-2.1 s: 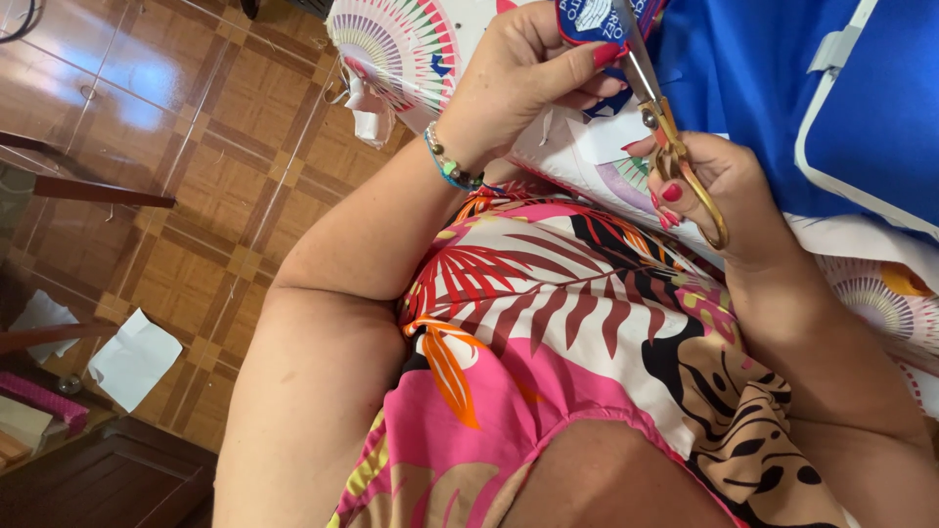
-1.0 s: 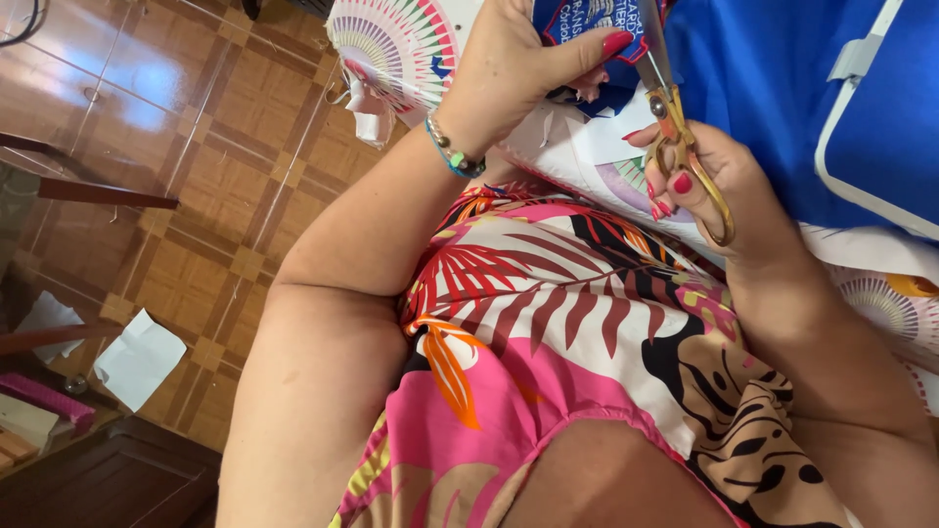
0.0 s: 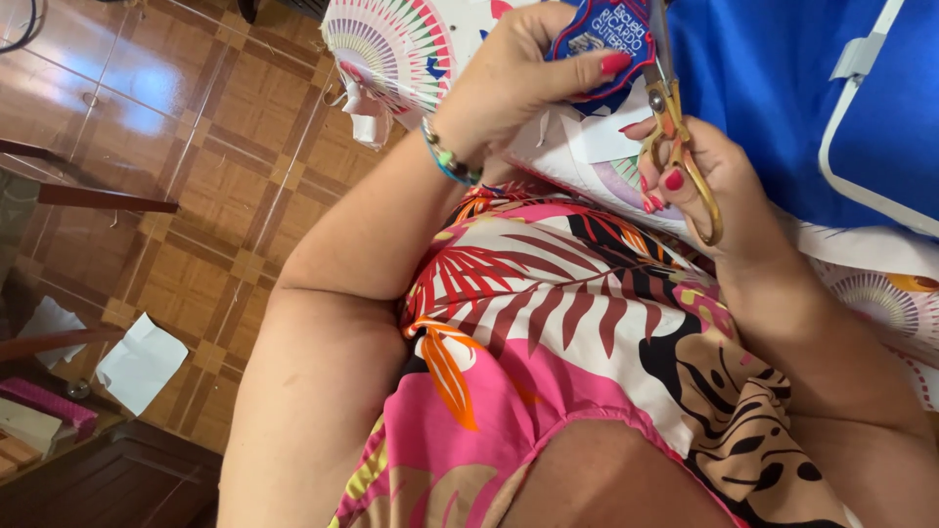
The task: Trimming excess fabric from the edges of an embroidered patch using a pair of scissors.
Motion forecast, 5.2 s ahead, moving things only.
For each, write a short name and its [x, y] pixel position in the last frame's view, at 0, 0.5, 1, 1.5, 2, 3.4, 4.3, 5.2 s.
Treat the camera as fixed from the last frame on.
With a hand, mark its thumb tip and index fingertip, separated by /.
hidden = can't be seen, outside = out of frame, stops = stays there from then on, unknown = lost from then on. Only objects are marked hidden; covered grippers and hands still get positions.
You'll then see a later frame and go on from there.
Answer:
blue embroidered patch with red border: [605, 47] [608, 54] [619, 57] [633, 75] [632, 78] [548, 99] [563, 121] [551, 45]
gold-handled scissors: [665, 100] [664, 98] [668, 100] [673, 104] [674, 108] [623, 123] [671, 91] [648, 108]
left hand: [618, 54]/[624, 47] [627, 43]/[630, 19] [632, 45]/[635, 28] [637, 58]/[642, 26] [638, 51]/[638, 73] [565, 84]/[581, 73] [585, 113]/[591, 97] [554, 50]/[559, 23]
right hand: [664, 171]/[634, 136] [663, 175]/[624, 130] [664, 175]/[634, 128] [659, 170]/[633, 142] [666, 167]/[649, 164] [637, 174]/[648, 112] [656, 154]/[639, 121] [640, 172]/[607, 144]

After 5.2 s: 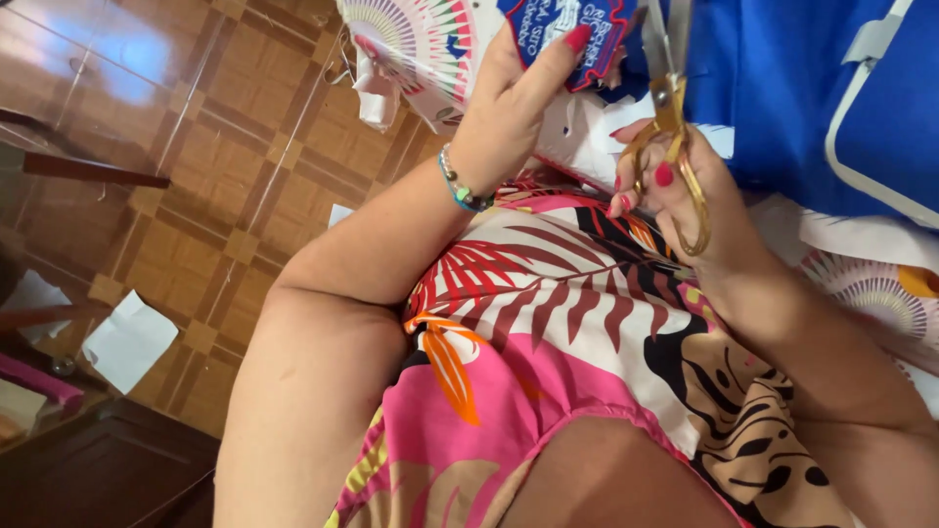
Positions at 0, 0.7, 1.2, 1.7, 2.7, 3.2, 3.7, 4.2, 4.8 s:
blue embroidered patch with red border: [572, 29] [588, 40] [585, 39] [584, 43] [583, 27] [588, 32] [587, 34] [588, 32] [592, 58]
gold-handled scissors: [669, 100] [658, 104] [656, 107] [658, 113] [646, 124] [646, 124] [645, 123] [657, 115] [659, 120]
left hand: [576, 34]/[582, 5] [596, 41]/[603, 34] [597, 45]/[610, 32] [599, 47]/[615, 42] [599, 54]/[590, 59] [603, 68]/[582, 90] [608, 71]/[595, 79] [613, 56]/[599, 44] [625, 52]/[613, 31]
right hand: [659, 167]/[623, 136] [642, 169]/[622, 140] [643, 172]/[624, 138] [648, 176]/[626, 148] [637, 181]/[628, 161] [640, 184]/[625, 157] [641, 187]/[622, 161] [651, 182]/[627, 153] [663, 194]/[625, 154]

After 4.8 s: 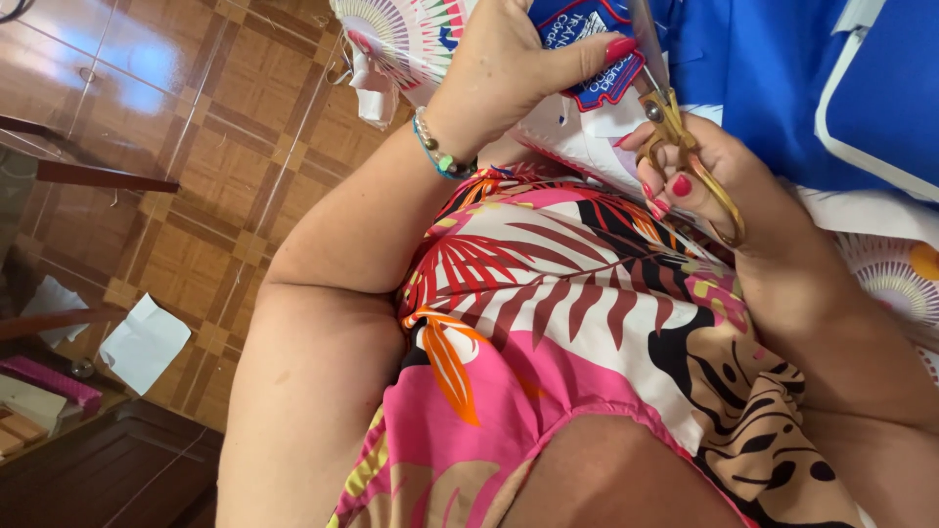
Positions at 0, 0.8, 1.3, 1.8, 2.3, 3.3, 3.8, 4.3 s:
blue embroidered patch with red border: [590, 47] [601, 52] [596, 54] [618, 73] [638, 80] [562, 118] stops
gold-handled scissors: [662, 109] [663, 100] [663, 110] [667, 109] [668, 121] [643, 127] stops
left hand: [624, 40]/[612, 18] [619, 37]/outside [631, 43]/[620, 2] [639, 55]/[621, 59] [635, 41]/[619, 68] [586, 79]/[597, 104] [589, 82]/[585, 114] [578, 88]/[557, 115]
right hand: [667, 185]/[628, 145] [665, 155]/[620, 133] [656, 185]/[618, 138] [647, 163]/[622, 131] [647, 156]/[633, 150] [639, 196]/[627, 177] [634, 191]/[610, 153] [642, 199]/[613, 154]

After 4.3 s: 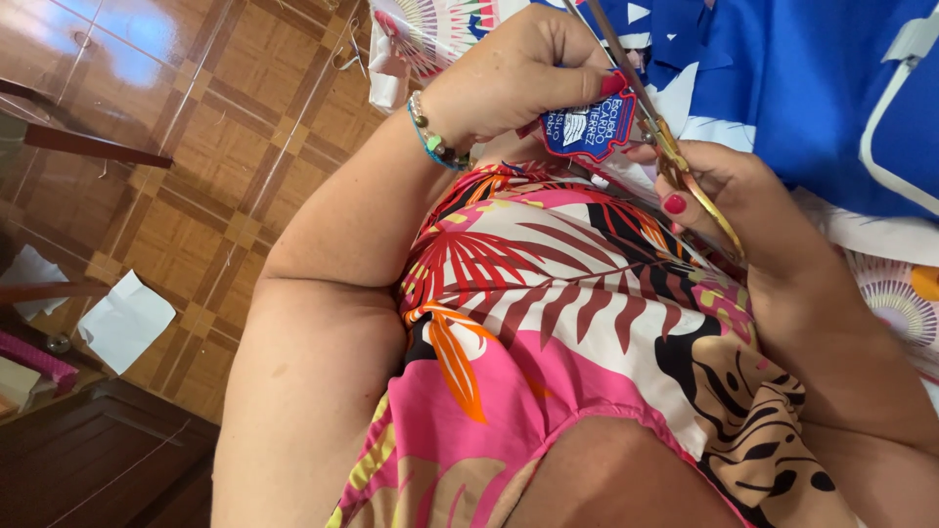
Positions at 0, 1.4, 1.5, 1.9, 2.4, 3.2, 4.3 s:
blue embroidered patch with red border: [590, 116] [599, 147] [609, 161] [650, 122] [628, 39] [631, 34] [612, 37]
gold-handled scissors: [662, 135] [732, 82] [733, 75] [837, 85] [748, 102] [665, 130] [660, 121]
left hand: [610, 87]/[586, 113] [611, 143]/[609, 139] [614, 161]/[606, 144] [655, 150]/[666, 108] [607, 65]/[610, 62] [613, 60]/[605, 71] [602, 56]/[606, 50]
right hand: [662, 204]/[635, 158] [649, 161]/[670, 114] [637, 161]/[674, 102] [683, 128]/[723, 98] [685, 165]/[671, 142] [639, 189]/[613, 166] [647, 181]/[630, 159]

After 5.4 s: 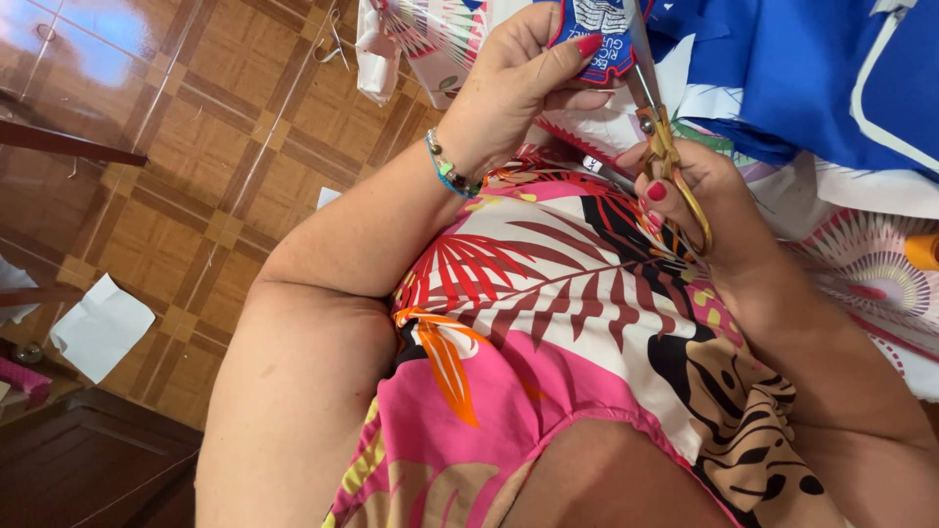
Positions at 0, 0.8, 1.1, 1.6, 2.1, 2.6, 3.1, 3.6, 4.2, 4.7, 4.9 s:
blue embroidered patch with red border: [599, 29] [596, 42] [599, 41] [602, 41] [600, 58] [604, 65] [609, 66] [611, 76] [591, 67] [590, 70] [597, 79]
left hand: [591, 45]/[601, 34] [621, 65]/[616, 59] [619, 64]/[615, 59] [618, 62]/[619, 38] [620, 67]/[622, 53] [621, 71]/[626, 57] [612, 51]/[622, 22] [614, 63]/[620, 25] [602, 40]/[612, 43] [612, 49]/[604, 64] [617, 60]/[613, 68]

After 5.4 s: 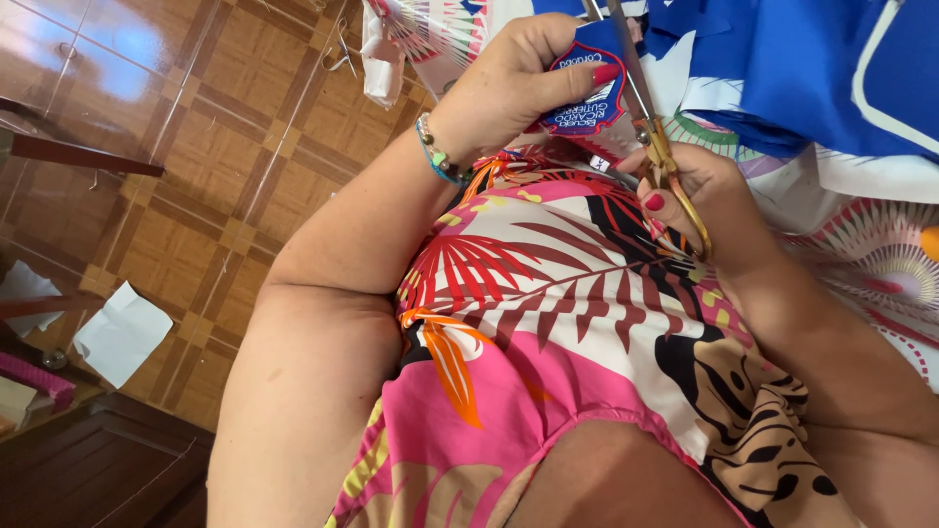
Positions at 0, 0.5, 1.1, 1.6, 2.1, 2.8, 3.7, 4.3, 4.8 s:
blue embroidered patch with red border: [585, 88] [591, 90] [596, 74] [601, 83] [611, 85] [601, 78] [583, 84] [584, 82] [591, 89]
gold-handled scissors: [653, 136] [652, 140] [648, 153] [669, 141] [678, 134] [674, 137] [669, 143] [667, 138] [667, 134]
left hand: [609, 70]/[610, 73] [610, 78]/[613, 81] [638, 82]/[626, 66] [622, 60]/[620, 72] [637, 63]/[633, 68] [633, 57]/[626, 77] [625, 71]/[594, 90] [623, 70]/[604, 86] [623, 60]/[596, 95]
right hand: [633, 190]/[624, 172] [652, 194]/[641, 158] [635, 210]/[644, 165] [669, 207]/[624, 177] [665, 195]/[639, 169] [652, 201]/[643, 170] [661, 208]/[644, 177] [653, 202]/[641, 178] [652, 198]/[634, 172]

